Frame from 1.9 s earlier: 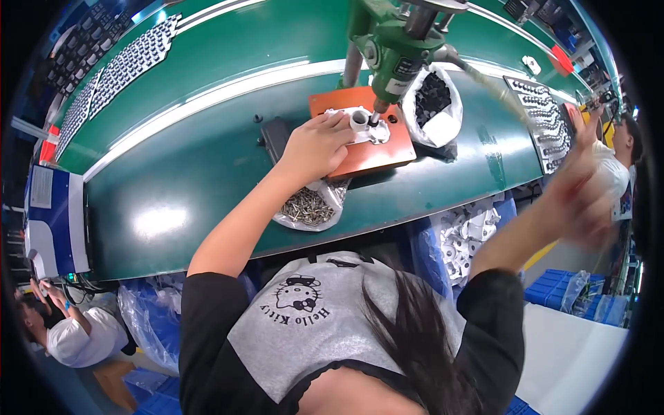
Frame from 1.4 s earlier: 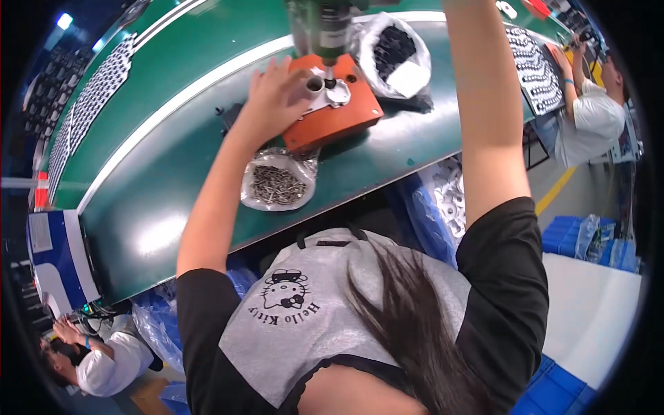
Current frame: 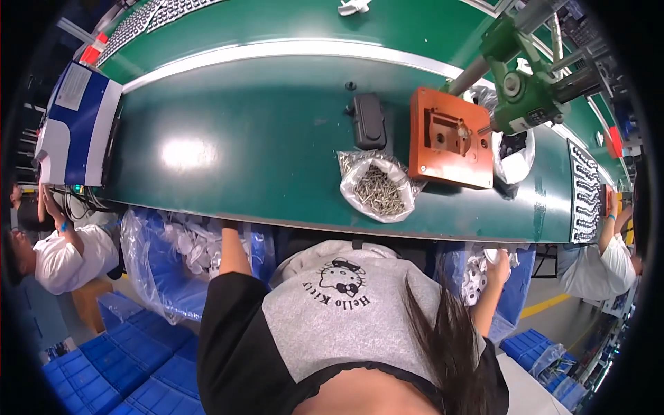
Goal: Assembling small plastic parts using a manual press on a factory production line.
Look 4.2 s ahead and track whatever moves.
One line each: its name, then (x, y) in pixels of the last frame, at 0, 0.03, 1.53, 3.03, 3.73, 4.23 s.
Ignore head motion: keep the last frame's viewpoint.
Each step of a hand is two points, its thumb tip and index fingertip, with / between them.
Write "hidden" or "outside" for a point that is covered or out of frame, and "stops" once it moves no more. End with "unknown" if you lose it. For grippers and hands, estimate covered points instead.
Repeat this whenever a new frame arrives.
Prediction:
white plastic housing with tube: hidden hidden (408, 165) (469, 133) stops
white plastic cover plate: (493, 255) (496, 263) (430, 172) (480, 151) (476, 157) hidden
small black plastic piece: hidden hidden hidden (524, 134) (485, 138) (484, 143)
left hand: (237, 201)/(232, 192) (229, 204)/(224, 196) (422, 161)/(426, 139) (460, 151)/(467, 143) (459, 164)/(466, 149) (448, 148)/(465, 147)
right hand: (500, 262)/(499, 260) (504, 262)/(503, 260) (409, 197)/(440, 180) (520, 137)/(522, 132) (480, 146)/(482, 142) (483, 152)/(486, 144)

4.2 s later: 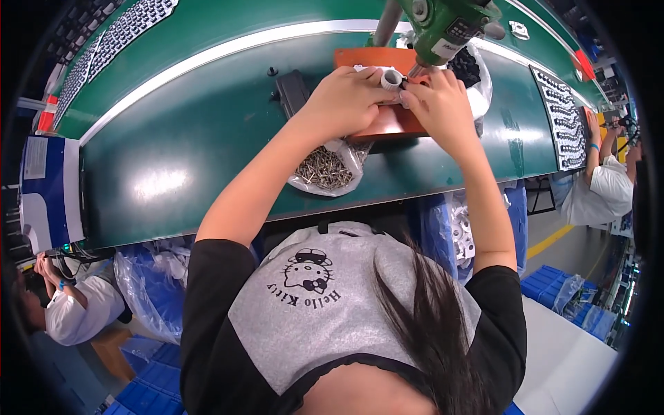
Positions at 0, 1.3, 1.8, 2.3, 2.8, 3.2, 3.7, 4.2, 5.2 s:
metal press lever: hidden hidden hidden hidden hidden (506, 23) (517, 104) (511, 43) outside
white plastic housing with tube: (389, 81) (389, 83) (390, 82) (390, 83) (391, 83) (397, 86) (381, 86) (377, 87) outside
white plastic cover plate: hidden (408, 101) (410, 101) (408, 102) (411, 103) (414, 104) (399, 101) (395, 96) outside
small metal pin: hidden hidden (430, 113) (407, 82) hidden hidden hidden hidden hidden
left hand: (371, 103)/(391, 95) (367, 99)/(385, 89) (389, 104)/(398, 90) (388, 110)/(392, 92) (386, 111)/(388, 89) (393, 112)/(390, 90) (383, 106)/(376, 82) (370, 88)/(372, 66) (201, 261)/(197, 268)
right hand: (411, 94)/(413, 84) (324, 163)/(322, 154) (438, 121)/(430, 111) (412, 80)/(414, 79) (411, 96)/(408, 80) outside (559, 245)/(537, 231) unknown

